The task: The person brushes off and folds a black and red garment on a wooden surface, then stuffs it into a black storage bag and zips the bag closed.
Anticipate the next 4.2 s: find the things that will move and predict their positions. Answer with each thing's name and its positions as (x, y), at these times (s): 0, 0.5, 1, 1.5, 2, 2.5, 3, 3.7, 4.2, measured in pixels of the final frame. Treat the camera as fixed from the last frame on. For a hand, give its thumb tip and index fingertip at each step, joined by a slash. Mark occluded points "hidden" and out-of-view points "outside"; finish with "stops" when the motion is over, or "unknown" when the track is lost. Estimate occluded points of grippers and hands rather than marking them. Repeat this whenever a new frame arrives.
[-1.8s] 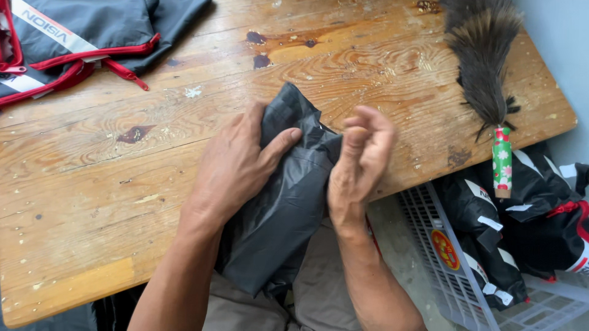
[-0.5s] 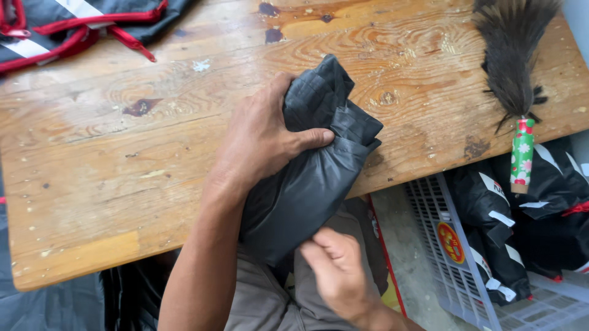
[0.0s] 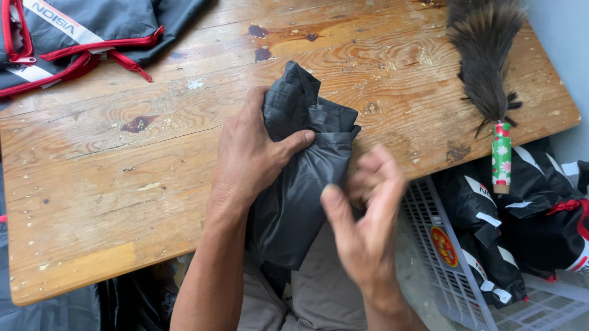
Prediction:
black folded garment: (302, 170) (294, 174) (293, 179) (295, 176) (285, 184) (286, 185) (286, 152) (292, 135) (298, 147)
left hand: (312, 139)/(279, 95) (295, 96)/(296, 84) (303, 109)/(288, 97) (286, 108)/(262, 97) (288, 116)/(260, 94) (288, 126)/(257, 95) (289, 128)/(269, 98) (242, 103)/(232, 76) (272, 113)/(278, 107)
right hand: (328, 202)/(367, 155) (329, 116)/(333, 102) (319, 125)/(326, 111) (357, 133)/(360, 116) (312, 219)/(292, 210) (307, 210)/(289, 199) (301, 140)/(303, 127) (304, 119)/(308, 108) (307, 189)/(340, 112)

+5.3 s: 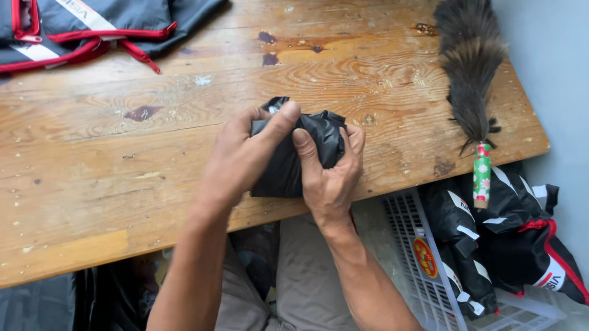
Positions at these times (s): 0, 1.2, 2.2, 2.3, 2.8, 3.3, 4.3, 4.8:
black folded garment: (293, 154) (272, 140) (265, 134) (265, 130) (258, 134) (265, 120) (243, 97) (232, 128)
black VISION storage bag with red zipper: (109, 17) hidden hidden hidden hidden hidden hidden (139, 36)
left hand: (291, 112)/(279, 138) (268, 101)/(253, 120) (237, 74)/(239, 95) (236, 73)/(238, 94) (237, 68)/(237, 97) (243, 70)/(219, 60) (98, 58)/(91, 65) (120, 27)/(115, 48)
right hand: (303, 138)/(321, 135) (277, 91)/(283, 97) (261, 67)/(275, 90) (255, 68)/(272, 95) (252, 65)/(270, 99) (257, 57)/(271, 88) (255, 108)/(268, 76) (248, 138)/(251, 97)

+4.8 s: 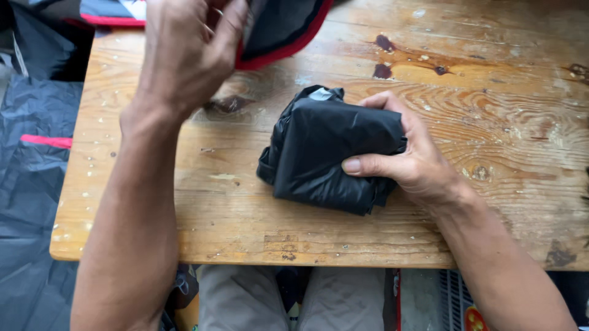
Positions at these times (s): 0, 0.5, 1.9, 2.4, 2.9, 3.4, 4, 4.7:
black folded garment: (331, 152) (371, 110) (428, 88) (422, 96) (437, 115) (406, 132) (432, 107) (419, 107)
black VISION storage bag with red zipper: (276, 28) (337, 13) (392, 8) (391, 26) (424, 28) (367, 52) (423, 24) (401, 34)
left hand: (245, 5)/(231, 29) (296, 80)/(335, 68) (327, 82)/(322, 66) (342, 74)/(336, 70) (361, 67)/(335, 33) (340, 65)/(346, 41) (376, 82)/(289, 13) (331, 87)/(332, 91)
right hand: (351, 172)/(363, 119) (406, 135)/(382, 90) (402, 120)/(484, 88) (403, 112)/(472, 91) (436, 112)/(505, 79) (403, 127)/(458, 81) (470, 90)/(484, 54) (449, 89)/(454, 54)

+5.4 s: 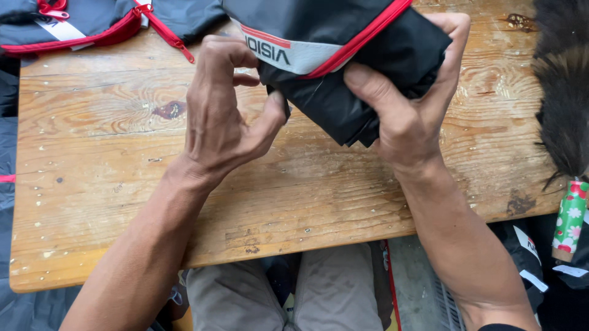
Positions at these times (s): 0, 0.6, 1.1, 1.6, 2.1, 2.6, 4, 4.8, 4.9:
black folded garment: (342, 92) (340, 84) (344, 84) (333, 74) (321, 77) (333, 77) hidden hidden hidden
black VISION storage bag with red zipper: (308, 26) (292, 26) (271, 41) (283, 26) (262, 37) (259, 46) (288, 64) (295, 82) (292, 79)
left hand: (275, 101)/(254, 69) (255, 77)/(236, 66) (267, 97)/(270, 106) (253, 75)/(248, 70) (245, 63)/(234, 62) (261, 86)/(256, 76) (317, 118)/(310, 100) (300, 91)/(302, 77) (297, 95)/(292, 78)
right hand: (353, 71)/(413, 43) (345, 75)/(399, 51) (351, 69)/(409, 32) (356, 58)/(361, 36) (352, 61)/(343, 46) (359, 57)/(358, 44) (328, 80)/(357, 67) (311, 110)/(308, 83) (309, 122)/(306, 87)

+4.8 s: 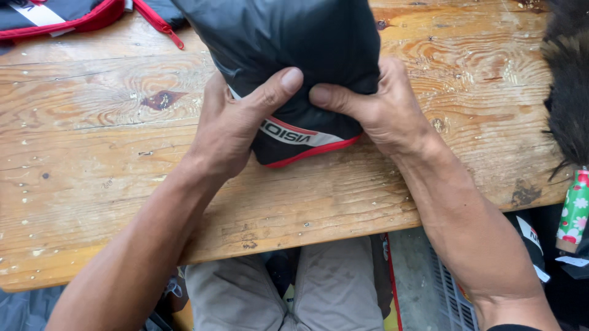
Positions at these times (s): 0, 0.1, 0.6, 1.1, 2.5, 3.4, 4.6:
black VISION storage bag with red zipper: (294, 69) (291, 66) (317, 99) (283, 76) (249, 160) (266, 156) (277, 187)
left hand: (300, 79)/(302, 63) (297, 83)/(291, 64) (325, 103)/(316, 72) (285, 65)/(286, 64) (284, 252)/(294, 243) (313, 238)/(312, 234) (340, 295)/(327, 306)
right hand: (312, 100)/(309, 71) (310, 112)/(306, 75) (350, 41)/(339, 45) (311, 95)/(305, 84) (300, 268)/(328, 230) (343, 229)/(341, 225) (357, 179)/(360, 174)

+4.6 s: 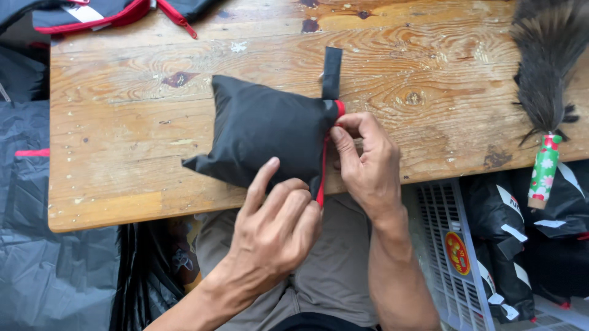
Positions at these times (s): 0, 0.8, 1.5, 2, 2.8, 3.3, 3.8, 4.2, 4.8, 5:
black VISION storage bag with red zipper: (269, 136) (261, 135) (255, 134) (260, 124) (263, 129) (268, 130) (258, 130) (266, 143) (281, 130) (271, 140)
feather duster with green floral handle: (547, 74) (547, 74) (547, 74) (547, 74) (537, 42) (385, 39) (266, 121) (295, 115) (328, 236) (373, 84)
left hand: (315, 208)/(308, 225) (327, 158)/(295, 85) (254, 138)/(173, 73) (254, 208)/(225, 156) (339, 206)/(309, 149) (304, 184)/(307, 137) (307, 189)/(311, 144) (312, 219)/(295, 149) (216, 140)/(216, 97) (278, 170)/(184, 74)
right hand: (337, 135)/(340, 132) (339, 112)/(343, 120) (308, 129)/(321, 74) (342, 168)/(324, 124) (526, 114)/(578, 74) (460, 108)/(456, 86) (381, 117)/(355, 88) (393, 159)/(368, 137) (441, 240)/(402, 224) (474, 175)/(471, 152)

